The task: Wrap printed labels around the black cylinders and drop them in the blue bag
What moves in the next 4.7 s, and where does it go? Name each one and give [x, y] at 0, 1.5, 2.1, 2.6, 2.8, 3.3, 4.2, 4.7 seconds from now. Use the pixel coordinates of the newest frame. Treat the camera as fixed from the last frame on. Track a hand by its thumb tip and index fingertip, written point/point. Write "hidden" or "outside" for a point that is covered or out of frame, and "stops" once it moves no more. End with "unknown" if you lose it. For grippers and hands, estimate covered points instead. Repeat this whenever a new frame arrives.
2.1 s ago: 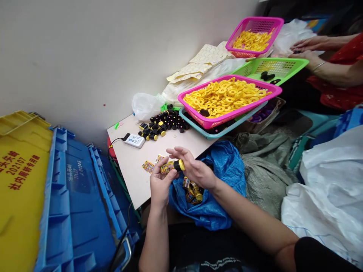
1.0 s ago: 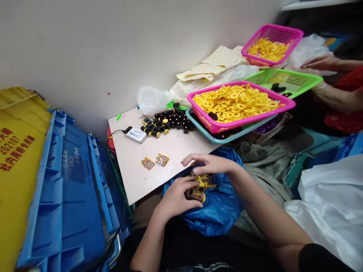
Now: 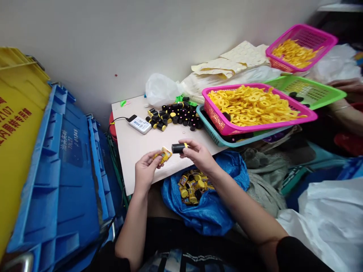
black cylinder with yellow cap: [179, 149] [191, 174] hidden hidden hidden hidden hidden hidden
yellow printed label: [164, 156] [192, 176] hidden hidden hidden hidden hidden hidden
black cylinder with yellow cap: hidden hidden hidden [159, 131] [160, 133] [182, 160] [193, 169] [194, 169]
yellow printed label: hidden [160, 160] [150, 156] [150, 158] [153, 161] [169, 159] [177, 167] [179, 168]
left hand: [161, 155]/[158, 150] [188, 172]/[190, 167] [150, 157]/[146, 152] [152, 156]/[143, 150] [153, 158]/[147, 153] [160, 156]/[161, 154] [174, 167]/[175, 171] [181, 164]/[175, 159]
right hand: [182, 148]/[179, 141] [206, 162]/[189, 164] [160, 129]/[161, 123] [159, 134]/[157, 132] [162, 137]/[158, 132] [188, 156]/[181, 154] [183, 166]/[183, 170] [185, 162]/[187, 168]

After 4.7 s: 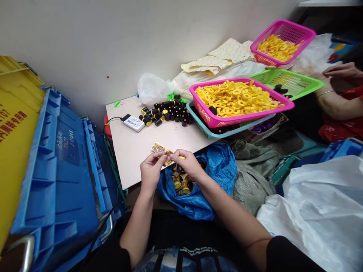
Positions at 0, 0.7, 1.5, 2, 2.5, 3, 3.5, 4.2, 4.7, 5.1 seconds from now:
black cylinder with yellow cap: hidden hidden hidden hidden [162, 129] [182, 152] [187, 162] [182, 156] [175, 163] [180, 168]
yellow printed label: hidden hidden [158, 148] [156, 148] [152, 148] [164, 157] [171, 160] [172, 161] [169, 164] [175, 166]
left hand: [168, 155]/[164, 152] [163, 155]/[165, 152] [173, 159]/[176, 156] [155, 145]/[153, 143] [148, 144]/[149, 144] [161, 153]/[163, 152] [171, 160]/[167, 153] [170, 158]/[171, 156] [179, 166]/[176, 157] [180, 168]/[182, 161]
right hand: [172, 153]/[175, 159] [179, 157]/[178, 146] [188, 147]/[177, 152] [164, 121]/[159, 119] [161, 133]/[160, 128] [186, 152]/[182, 148] [174, 162]/[175, 165] [185, 157]/[180, 150] [179, 160]/[174, 159] [198, 144]/[189, 149]

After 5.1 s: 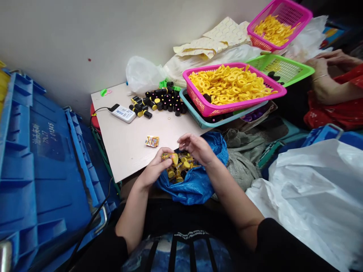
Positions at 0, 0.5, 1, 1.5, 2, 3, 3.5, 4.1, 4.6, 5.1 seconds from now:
black cylinder with yellow cap: [147, 115] [144, 114] [157, 123] [183, 135] [191, 144] [178, 158] hidden hidden hidden hidden
yellow printed label: [152, 141] [150, 141] [146, 141] [158, 146] [167, 152] [171, 158] hidden hidden hidden hidden
black cylinder with yellow cap: hidden hidden hidden hidden hidden hidden [137, 108] [159, 125] [177, 140] [171, 141]
yellow printed label: hidden hidden hidden hidden hidden [153, 141] [144, 140] [144, 138] [135, 136] [133, 137]
left hand: [172, 159]/[174, 152] [147, 140]/[144, 137] [141, 138]/[141, 137] [162, 146]/[158, 143] [167, 149]/[164, 147] [175, 158]/[177, 153] [147, 140]/[146, 138] [141, 138]/[140, 137] [133, 137]/[134, 135] [132, 138]/[130, 137]
right hand: [190, 134]/[182, 140] [151, 118]/[150, 115] [157, 125]/[157, 119] [183, 132]/[180, 128] [185, 144]/[180, 136] [188, 131]/[177, 138] [136, 109]/[135, 105] [155, 125]/[159, 121] [175, 139]/[176, 133] [170, 142]/[171, 134]

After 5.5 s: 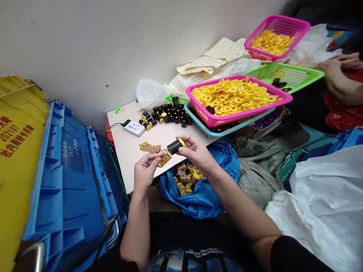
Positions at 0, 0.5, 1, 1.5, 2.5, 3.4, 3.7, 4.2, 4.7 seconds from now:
black cylinder with yellow cap: [175, 147] [179, 153] [178, 156] [176, 157] [181, 164] [174, 172] hidden hidden hidden
yellow printed label: [164, 157] [168, 163] [167, 159] [166, 159] [175, 164] hidden hidden hidden hidden
black cylinder with yellow cap: hidden hidden hidden hidden hidden hidden [142, 122] [163, 130] [183, 158]
yellow printed label: hidden hidden hidden hidden hidden hidden [151, 149] [151, 150] [164, 156]
left hand: [161, 157]/[159, 156] [165, 159]/[166, 157] [173, 160]/[171, 153] [164, 154]/[168, 152] [182, 166]/[179, 157] [178, 173]/[175, 157] [151, 156]/[155, 148] [150, 153]/[147, 155] [163, 155]/[158, 150]
right hand: [178, 149]/[176, 139] [182, 155]/[177, 145] [180, 161]/[178, 149] [177, 163]/[178, 153] [186, 155]/[180, 159] [157, 128]/[157, 129] [144, 129]/[142, 126] [163, 131]/[162, 127] [180, 146]/[175, 152]

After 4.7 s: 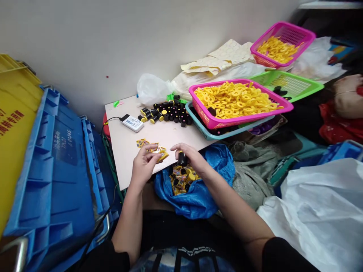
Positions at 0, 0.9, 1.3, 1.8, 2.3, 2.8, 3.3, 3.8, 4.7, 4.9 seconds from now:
black cylinder with yellow cap: [181, 158] [187, 161] [187, 160] [187, 155] [184, 161] [177, 166] [182, 165] hidden hidden hidden
yellow printed label: [162, 155] [170, 158] [171, 161] [172, 163] [175, 164] [172, 166] [176, 165] hidden hidden hidden
black cylinder with yellow cap: hidden hidden hidden hidden hidden hidden hidden hidden [172, 143] [177, 152]
left hand: [161, 153]/[156, 148] [173, 161]/[167, 152] [171, 158]/[168, 155] [170, 157]/[171, 155] [172, 158]/[173, 155] [178, 168]/[176, 159] [188, 172]/[182, 161] [152, 157]/[154, 148] [134, 145]/[137, 145] [140, 147]/[140, 142]
right hand: [180, 146]/[173, 151] [174, 160]/[176, 164] [186, 151]/[183, 154] [191, 155]/[185, 146] [185, 164]/[179, 153] [182, 163]/[174, 160] [186, 166]/[185, 163] [164, 129]/[163, 130] [171, 142]/[170, 137] [175, 150]/[174, 149]

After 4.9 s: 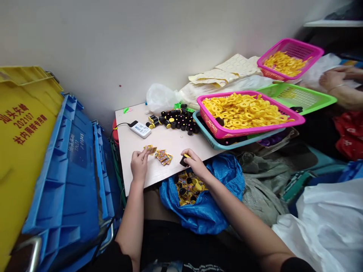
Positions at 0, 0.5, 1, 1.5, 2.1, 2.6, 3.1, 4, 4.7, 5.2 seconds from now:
black cylinder with yellow cap: [185, 159] [171, 154] [172, 161] [185, 161] [190, 159] [183, 160] [178, 171] hidden hidden hidden
yellow printed label: [150, 150] [160, 148] [154, 152] [167, 157] [168, 161] [175, 164] [173, 171] hidden hidden hidden
black cylinder with yellow cap: hidden hidden hidden hidden hidden hidden hidden [162, 119] [185, 152] [191, 158]
yellow printed label: hidden hidden hidden hidden hidden hidden [149, 150] [149, 150] [159, 147] [172, 163]
left hand: [148, 153]/[148, 148] [156, 159]/[158, 153] [155, 160]/[157, 152] [167, 159]/[162, 147] [166, 159]/[166, 155] [171, 163]/[173, 157] [183, 173]/[181, 165] [158, 157]/[161, 153] [159, 146]/[159, 146] [171, 162]/[168, 161]
right hand: [183, 158]/[182, 156] [162, 144]/[165, 151] [163, 149]/[161, 157] [171, 162]/[176, 166] [190, 150]/[186, 151] [184, 164]/[182, 155] [180, 169]/[181, 167] [165, 124]/[163, 124] [182, 150]/[182, 148] [195, 158]/[191, 150]

